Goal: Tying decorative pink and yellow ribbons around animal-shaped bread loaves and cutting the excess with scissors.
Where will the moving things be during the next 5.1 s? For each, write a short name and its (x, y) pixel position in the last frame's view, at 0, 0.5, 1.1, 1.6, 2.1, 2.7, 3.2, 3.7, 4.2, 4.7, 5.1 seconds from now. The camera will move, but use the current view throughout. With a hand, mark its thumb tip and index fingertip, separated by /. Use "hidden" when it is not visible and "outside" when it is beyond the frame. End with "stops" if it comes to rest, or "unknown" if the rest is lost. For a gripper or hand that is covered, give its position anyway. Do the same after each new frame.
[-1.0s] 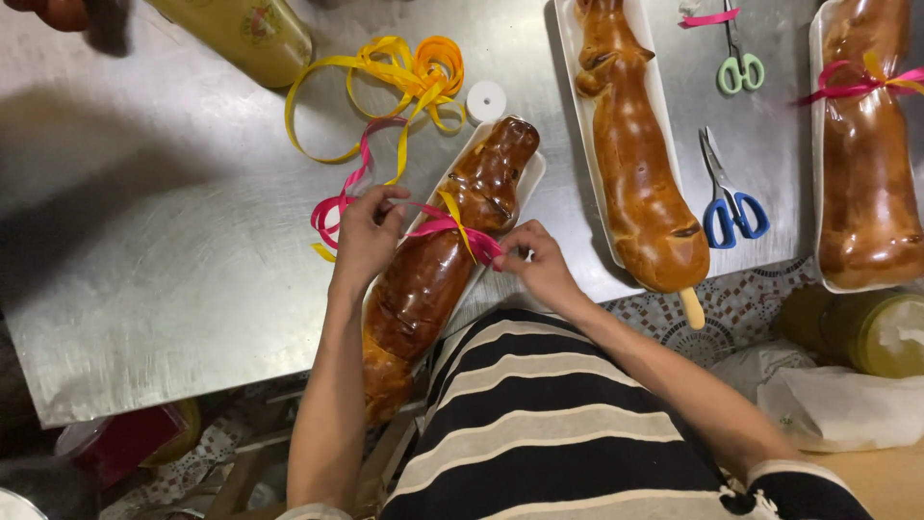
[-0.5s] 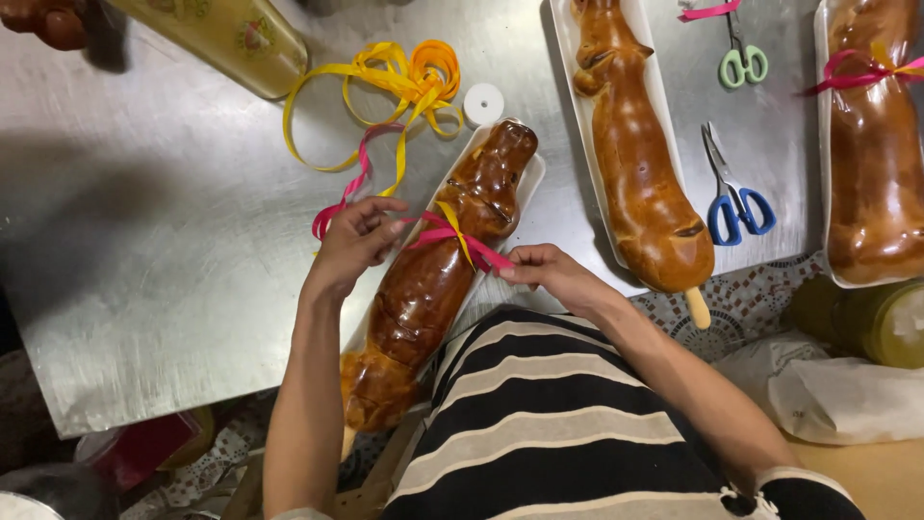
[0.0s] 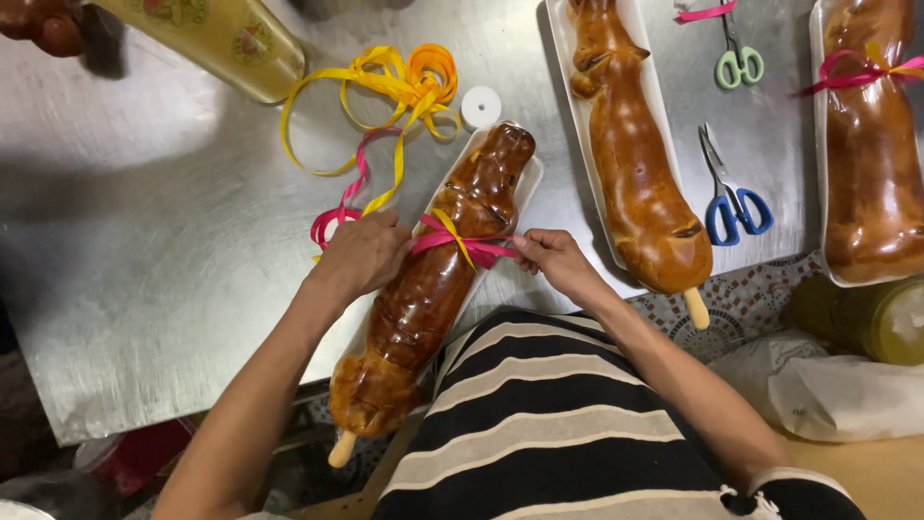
dark wrapped animal loaf with stick and ribbon: (432, 277) (432, 277) (432, 278) (433, 276) (438, 277) (436, 289) (444, 281) (422, 271) (422, 169) (765, 92) (788, 123)
left hand: (413, 247)/(397, 251) (410, 241)/(398, 241) (415, 242)/(404, 235) (408, 228)/(405, 209) (445, 252)/(440, 245) (385, 264)/(378, 252) (452, 263)/(425, 251) (448, 278)/(410, 232) (401, 171)/(402, 84) (811, 52)/(721, 27) (813, 96)/(777, 106)
right hand: (513, 238)/(514, 262) (512, 239)/(522, 264) (514, 243)/(527, 268) (523, 237)/(523, 250) (502, 278)/(502, 275) (511, 312)/(511, 297) (437, 294)/(444, 269) (432, 299)/(447, 265) (662, 249)/(691, 182) (829, 192)/outside (860, 173)/outside

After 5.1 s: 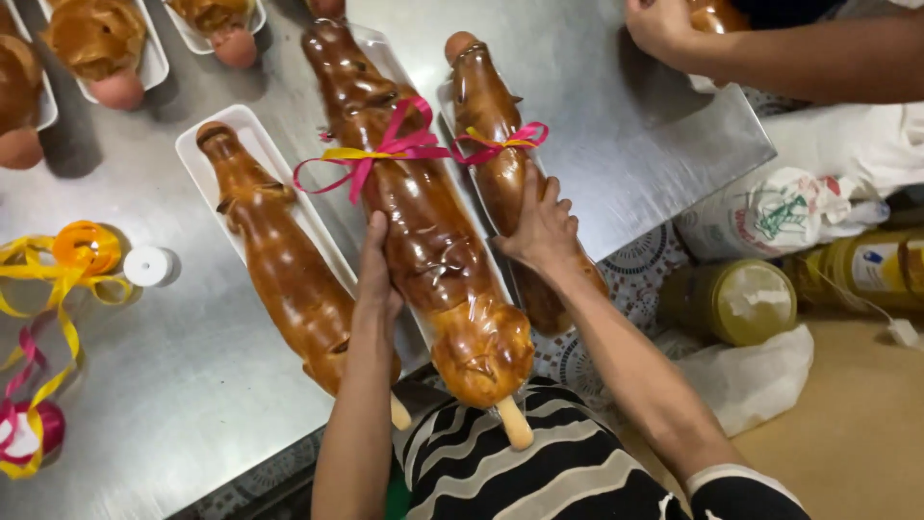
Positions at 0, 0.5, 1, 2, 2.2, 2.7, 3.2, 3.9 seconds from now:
dark wrapped animal loaf with stick and ribbon: (416, 217) (482, 208) (505, 196) (490, 195) stops
wrapped pig loaf with sausage snout and ribbon: (515, 188) (575, 166) (573, 160) stops
left hand: (380, 207)/(401, 204) (463, 184)/(459, 192) (497, 186)/(477, 202) (286, 343)/(276, 322) (282, 346)/(276, 324) (295, 344)/(296, 332) (276, 346)/(275, 336) (252, 293)/(229, 276)
right hand: (497, 243)/(532, 164) (556, 206)/(579, 134) (562, 215)/(591, 134) (242, 376)/(284, 283) (248, 373)/(282, 283) (243, 375)/(269, 283) (252, 366)/(285, 274) (299, 251)/(319, 227)

